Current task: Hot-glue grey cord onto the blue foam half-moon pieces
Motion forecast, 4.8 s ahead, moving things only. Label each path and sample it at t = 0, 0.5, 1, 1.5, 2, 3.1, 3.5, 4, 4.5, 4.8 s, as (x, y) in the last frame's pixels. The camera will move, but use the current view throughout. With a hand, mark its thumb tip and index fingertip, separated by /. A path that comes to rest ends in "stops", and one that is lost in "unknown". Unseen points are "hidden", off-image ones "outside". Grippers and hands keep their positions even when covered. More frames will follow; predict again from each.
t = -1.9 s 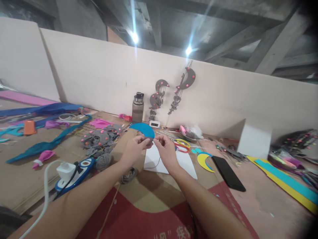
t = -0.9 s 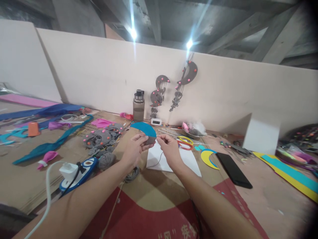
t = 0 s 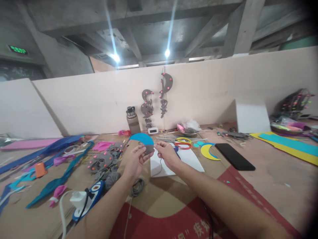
blue foam half-moon partly wrapped in cord: (144, 139) (143, 141) (144, 140) (144, 140) (148, 141) (157, 144) stops
right hand: (154, 145)/(156, 148) (153, 147)/(153, 149) (153, 146)/(153, 149) (153, 146)/(153, 149) (156, 147)/(156, 150) (153, 152)/(150, 151) (153, 152)/(152, 153) (153, 151)/(152, 152) (155, 149)/(154, 151) (155, 148)/(154, 150)

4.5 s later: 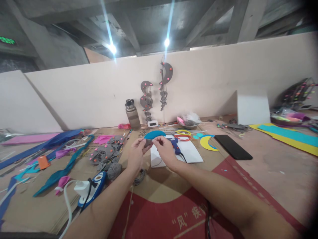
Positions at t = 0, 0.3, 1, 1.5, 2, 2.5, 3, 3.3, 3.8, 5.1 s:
blue foam half-moon partly wrapped in cord: (154, 135) (154, 135) (155, 135) (155, 134) (155, 134) (156, 134) (146, 134) stops
left hand: (145, 140)/(146, 141) (145, 140)/(146, 140) (145, 141)/(146, 141) (146, 140)/(147, 140) (147, 140)/(147, 141) (155, 144)/(151, 141) (152, 142)/(150, 141) (150, 142)/(149, 142) (148, 142)/(147, 141) (146, 139)/(146, 141)

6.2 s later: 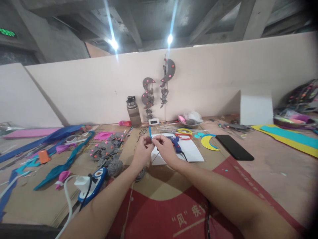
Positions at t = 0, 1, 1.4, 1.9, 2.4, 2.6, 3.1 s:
blue foam half-moon partly wrapped in cord: (150, 133) (154, 130) (140, 126) (134, 125) (152, 136) (156, 138) (155, 140)
coil of grey cord: (141, 173) (143, 172) (162, 160) (157, 183) (159, 172) stops
left hand: (155, 143)/(151, 139) (147, 137)/(147, 137) (136, 133)/(136, 133) (130, 133)/(131, 132) (148, 141)/(148, 141) (151, 142)/(150, 144) (150, 143)/(149, 144)
right hand: (154, 140)/(153, 141) (153, 141)/(151, 141) (148, 139)/(148, 143) (167, 118)/(163, 121) (132, 196)/(133, 191) (135, 192)/(134, 189) (136, 192)/(134, 189)

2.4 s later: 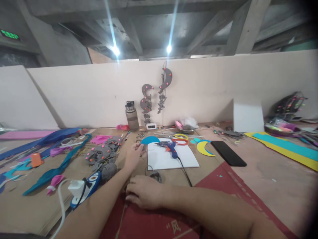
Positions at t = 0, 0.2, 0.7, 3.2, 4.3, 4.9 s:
coil of grey cord: (155, 177) (155, 177) (155, 177) (149, 190) (149, 186) (152, 182)
right hand: (126, 202)/(128, 196) (129, 198)/(129, 194) (131, 197)/(129, 194) (160, 148)/(160, 155) (149, 179)/(143, 180) (165, 151)/(167, 153)

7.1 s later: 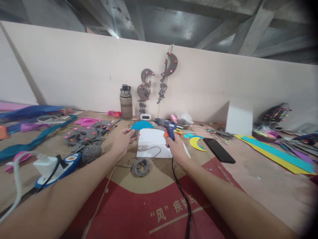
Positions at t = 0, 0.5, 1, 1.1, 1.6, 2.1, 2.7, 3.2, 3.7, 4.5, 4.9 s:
blue foam half-moon partly wrapped in cord: (142, 125) (142, 127) (143, 130) (143, 129) (146, 129) (147, 129) (146, 129) stops
blue hot glue gun: (167, 127) (160, 130) (157, 134) (156, 135) stops
left hand: (137, 130)/(136, 131) (140, 132)/(137, 132) (141, 134)/(139, 134) (141, 134)/(138, 134) (143, 135)/(139, 135) (143, 135)/(140, 135) (143, 134)/(140, 135) stops
right hand: (166, 136)/(166, 134) (159, 141)/(161, 137) (158, 143)/(158, 137) (157, 144)/(157, 139) (157, 145)/(156, 141) (156, 145)/(156, 140) (156, 145)/(157, 137) stops

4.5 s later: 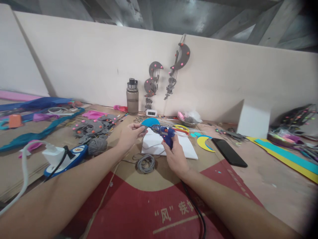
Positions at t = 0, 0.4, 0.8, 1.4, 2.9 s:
right hand: (165, 142)/(166, 133) (164, 143)/(165, 134) (163, 144)/(163, 135) (164, 143)/(165, 133) (169, 138)/(171, 138)

